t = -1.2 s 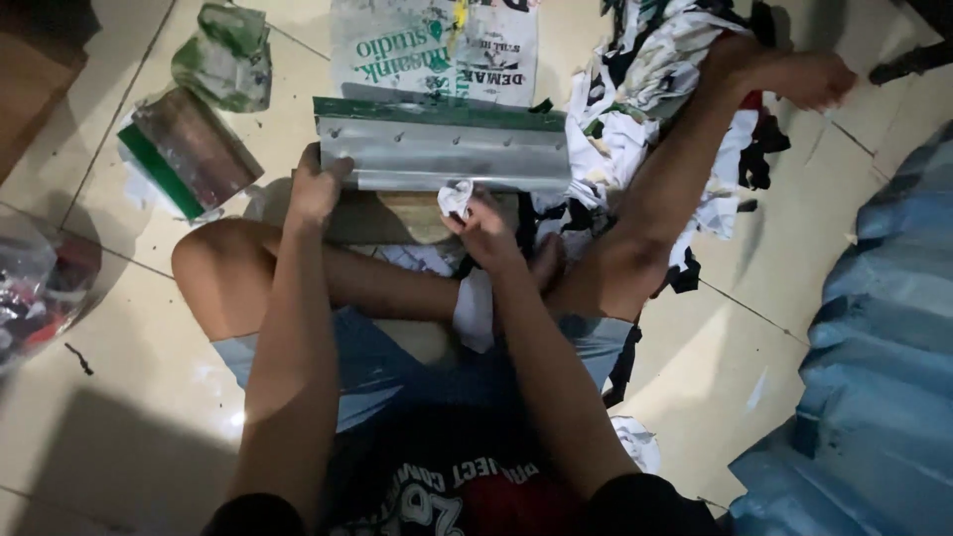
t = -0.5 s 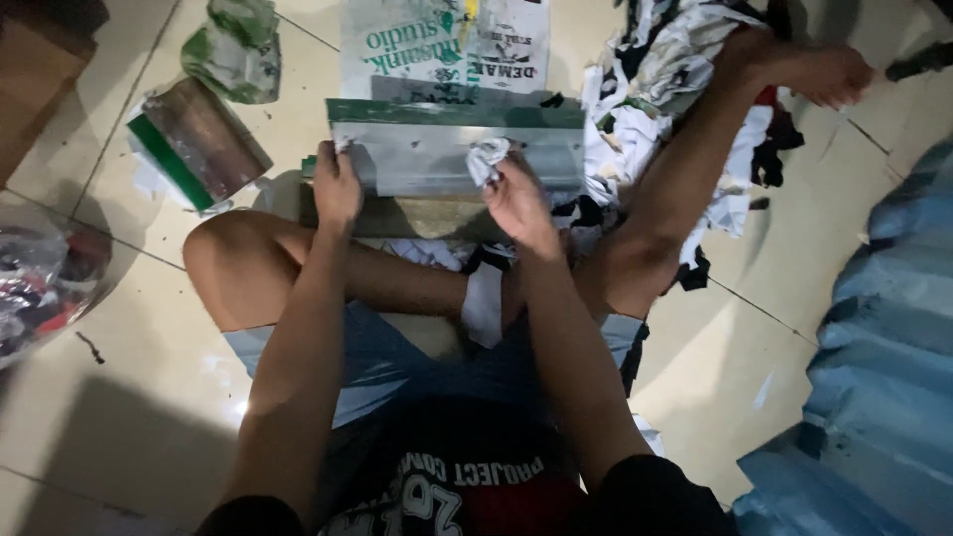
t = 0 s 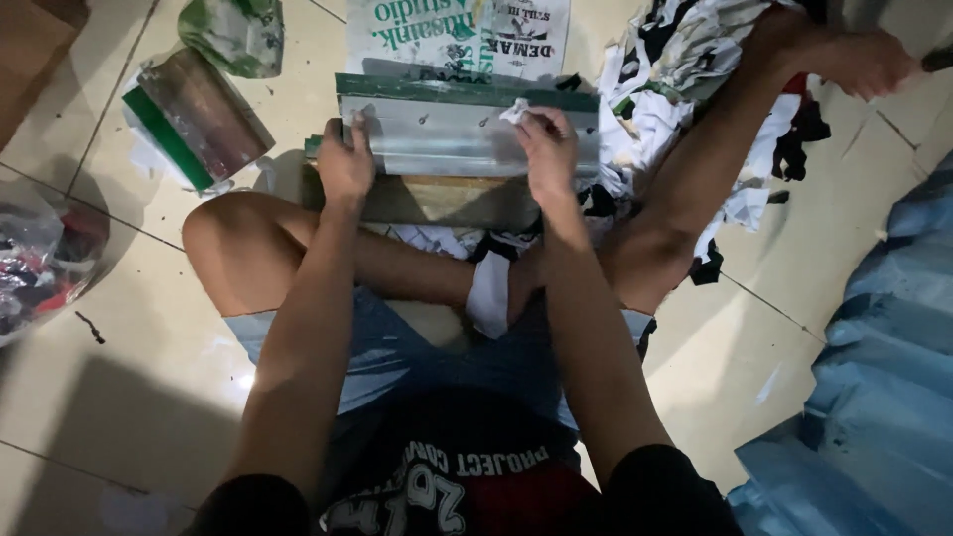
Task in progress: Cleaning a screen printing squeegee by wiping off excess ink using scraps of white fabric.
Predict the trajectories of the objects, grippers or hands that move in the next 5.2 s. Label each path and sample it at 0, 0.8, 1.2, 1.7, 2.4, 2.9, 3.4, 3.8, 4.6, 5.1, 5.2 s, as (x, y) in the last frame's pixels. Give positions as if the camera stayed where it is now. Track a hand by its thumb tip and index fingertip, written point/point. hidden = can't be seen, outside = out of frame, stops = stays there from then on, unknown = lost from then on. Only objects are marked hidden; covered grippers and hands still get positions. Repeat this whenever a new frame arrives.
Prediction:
long aluminum squeegee with green blade: (468, 128) (470, 129) (470, 134) (538, 161) (540, 109) (525, 153) (483, 53) (485, 109) (510, 87) (498, 127) (492, 130)
crumpled white wiping rag: (515, 112) (515, 147) (484, 208) (477, 172) (464, 98) (443, 151) hidden hidden hidden hidden hidden
small flat white fabric scrap: hidden hidden hidden hidden outside outside hidden hidden (361, 143) (425, 211) (425, 211)
left hand: (353, 115)/(348, 120) (360, 135)/(334, 122) (369, 120)/(353, 120) (475, 283)/(483, 255) (389, 134)/(412, 133) outside (265, 103)/(277, 89) (299, 75)/(294, 62) (350, 154)/(347, 136) (329, 115)/(337, 101) (346, 110)/(335, 87)
right hand: (524, 113)/(528, 109) (524, 144)/(529, 140) (489, 193)/(508, 171) (555, 140)/(518, 149) (550, 66)/(511, 88) (508, 14)/(477, 58) (512, 6)/(523, 54) (440, 80)/(489, 81) (475, 47)/(520, 59) (448, 105)/(492, 99) (436, 113)/(485, 103)

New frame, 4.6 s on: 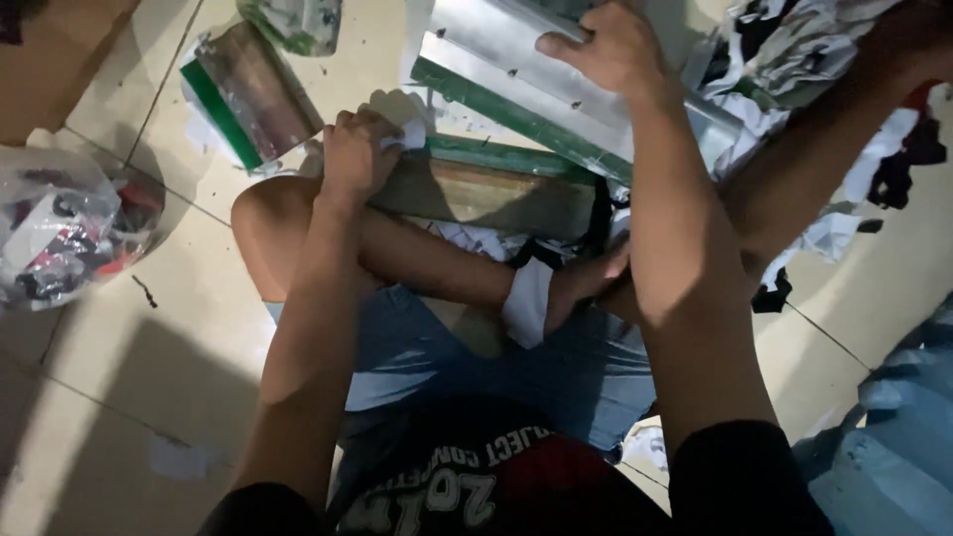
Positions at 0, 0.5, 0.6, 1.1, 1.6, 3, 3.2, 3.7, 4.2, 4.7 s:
long aluminum squeegee with green blade: (573, 92) (555, 137) (548, 139) (489, 149) (489, 147) (478, 146) (483, 146) (487, 153) (476, 151) (466, 145)
crumpled white wiping rag: hidden hidden hidden hidden (577, 127) hidden hidden (598, 193) (578, 190) (562, 191)
small flat white fabric scrap: (408, 136) (467, 215) (467, 215) (467, 215) (467, 215) (467, 215) (467, 215) (467, 215) (467, 215) hidden
left hand: (396, 150)/(395, 131) (377, 114)/(386, 98) (395, 110)/(386, 82) (390, 110)/(350, 79) (496, 131)/(481, 129) (503, 141)/(492, 97) (504, 138)/(499, 95) (505, 153)/(496, 106) (495, 155)/(491, 108) (494, 161)/(481, 114)
right hand: (540, 46)/(589, 61) (503, 109)/(552, 105) (490, 117)/(544, 109) (443, 115)/(491, 113) (578, 131)/(584, 112) (575, 194)/(576, 193) (531, 193)/(529, 191) (599, 196)/(604, 188) (571, 194)/(570, 192) (557, 193)/(560, 200)

